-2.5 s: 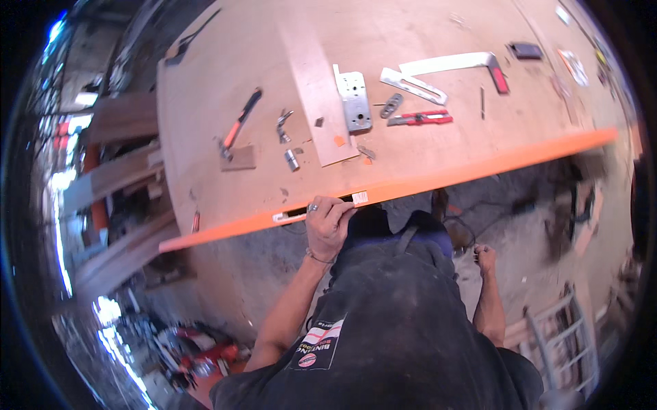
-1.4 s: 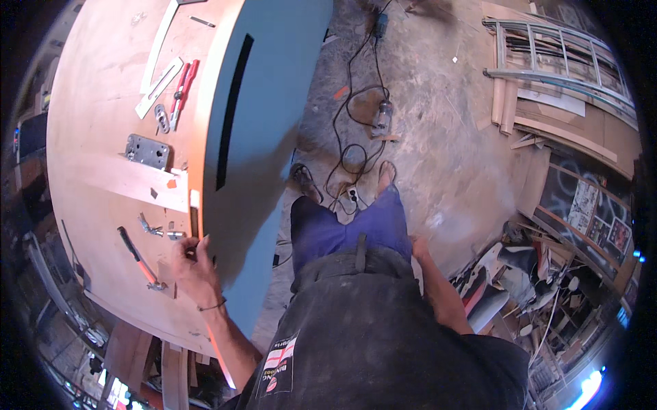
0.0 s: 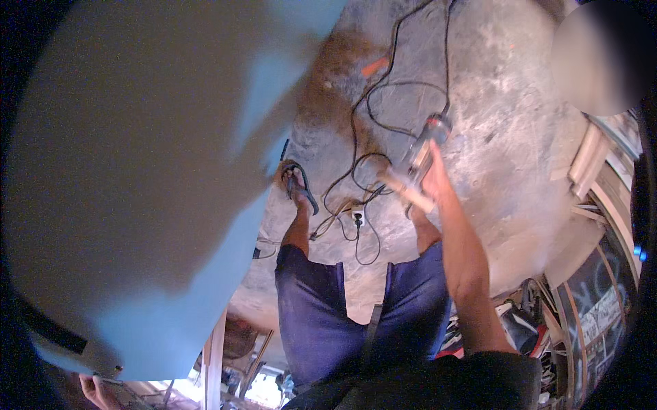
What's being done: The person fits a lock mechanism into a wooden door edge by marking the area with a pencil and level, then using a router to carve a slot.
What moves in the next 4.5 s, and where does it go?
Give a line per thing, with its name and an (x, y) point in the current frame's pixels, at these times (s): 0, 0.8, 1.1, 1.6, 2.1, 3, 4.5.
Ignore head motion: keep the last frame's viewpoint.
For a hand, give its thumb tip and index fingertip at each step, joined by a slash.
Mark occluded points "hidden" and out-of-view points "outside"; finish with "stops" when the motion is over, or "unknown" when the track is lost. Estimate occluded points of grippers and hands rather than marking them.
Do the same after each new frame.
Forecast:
corded trim router with clear base and edge guide: (424, 152) hidden hidden outside outside outside outside
left hand: (92, 370)/(92, 366) outside unknown
right hand: (429, 140)/(414, 142) outside outside unknown

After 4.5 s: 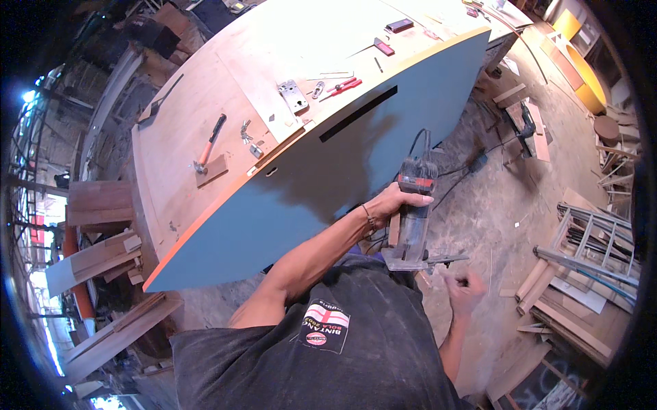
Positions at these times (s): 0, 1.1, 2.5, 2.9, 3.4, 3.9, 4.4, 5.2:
corded trim router with clear base and edge guide: (415, 205) (364, 165) (323, 105) (320, 104) (327, 105) (329, 103) (332, 101) (336, 103)
left hand: (431, 200)/(428, 192) (298, 137)/(303, 99) (309, 164)/(312, 115) (309, 161)/(314, 114) (322, 149)/(330, 113) (324, 149)/(336, 118) (325, 148)/(337, 115) (317, 144)/(342, 118)
right hand: (449, 270)/(460, 276) (338, 163)/(377, 152) (309, 109)/(343, 94) (308, 107)/(341, 92) (307, 107)/(344, 92) (306, 107)/(342, 90) (309, 105)/(345, 91) (307, 111)/(336, 97)

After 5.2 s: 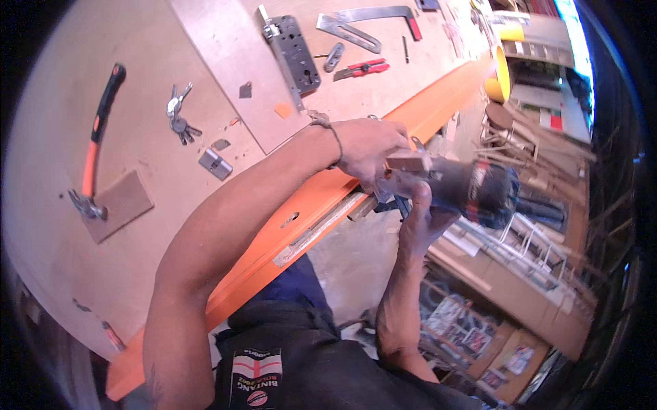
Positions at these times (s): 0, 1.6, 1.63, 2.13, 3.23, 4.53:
corded trim router with clear base and edge guide: (454, 184) (423, 172) (424, 172) (451, 190) (441, 188) (372, 129)
left hand: (367, 189)/(406, 158) (363, 186)/(393, 155) (363, 185)/(393, 155) (372, 192)/(407, 144) (368, 196)/(402, 159) (352, 187)/(374, 153)
right hand: (419, 179)/(445, 161) (394, 222)/(406, 209) (394, 222)/(406, 210) (404, 229)/(413, 217) (399, 227)/(409, 217) (382, 208)/(379, 189)

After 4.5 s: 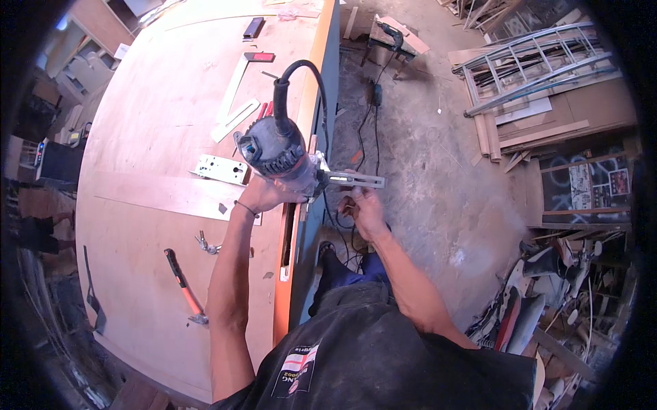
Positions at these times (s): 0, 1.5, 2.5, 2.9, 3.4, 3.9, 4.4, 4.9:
corded trim router with clear base and edge guide: (282, 159) (289, 152) (306, 140) (307, 138) (308, 139) (292, 146) (314, 134) (427, 225)
left hand: (304, 201)/(302, 166) (306, 200)/(302, 162) (306, 194)/(295, 152) (311, 190)/(298, 152) (309, 194)/(285, 142) (314, 169)/(300, 137) (368, 170)/(335, 126) (461, 250)/(446, 228)
right hand: (354, 185)/(345, 173) (350, 183)/(347, 179) (355, 191)/(351, 192) (314, 154)/(321, 137) (356, 181)/(352, 169) (349, 179)/(343, 173) (425, 183)/(403, 174) (483, 236)/(471, 235)

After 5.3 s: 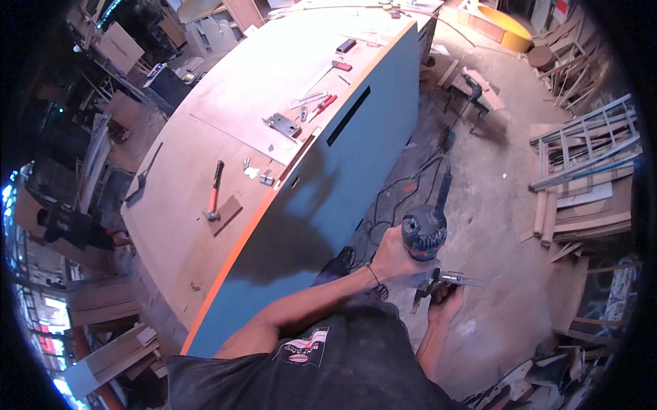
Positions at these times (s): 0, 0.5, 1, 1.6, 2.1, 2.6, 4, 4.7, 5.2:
corded trim router with clear base and edge guide: (423, 242) (435, 263) (425, 247) (437, 215) (375, 226) (388, 235) (350, 210) (292, 156) (285, 156)
left hand: (435, 265)/(434, 242) (439, 286)/(438, 255) (418, 291)/(414, 226) (288, 199)/(293, 174) (374, 208)/(388, 185) (376, 227)/(374, 211) (276, 215)/(271, 180) (287, 232)/(282, 186) (290, 220)/(286, 190)
right hand: (463, 280)/(452, 281) (446, 313)/(440, 315) (410, 273)/(429, 251) (471, 232)/(452, 188) (350, 235)/(379, 206) (368, 249)/(397, 229) (330, 208)/(367, 189) (276, 154)/(305, 140) (271, 157)/(297, 141)

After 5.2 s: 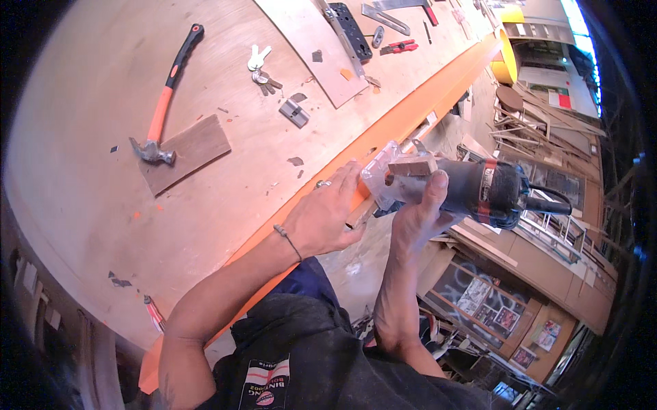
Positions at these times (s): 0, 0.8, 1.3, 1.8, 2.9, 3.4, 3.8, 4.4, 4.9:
corded trim router with clear base and edge guide: (454, 188) (455, 183) (451, 184) (449, 187) (449, 194) (444, 202) (441, 205) (439, 205) (448, 196)
left hand: (360, 228)/(350, 165) (358, 205)/(357, 167) (355, 204)/(355, 167) (354, 203)/(354, 167) (346, 208)/(348, 166) (348, 214)/(352, 165) (349, 216)/(351, 169) (348, 217)/(352, 169) (353, 216)/(355, 157)
right hand: (435, 170)/(462, 165) (445, 175)/(452, 157) (439, 177)/(459, 161) (436, 179)/(458, 162) (440, 187)/(443, 162) (436, 195)/(442, 169) (430, 201)/(436, 171) (428, 205)/(431, 173) (438, 191)/(448, 163)

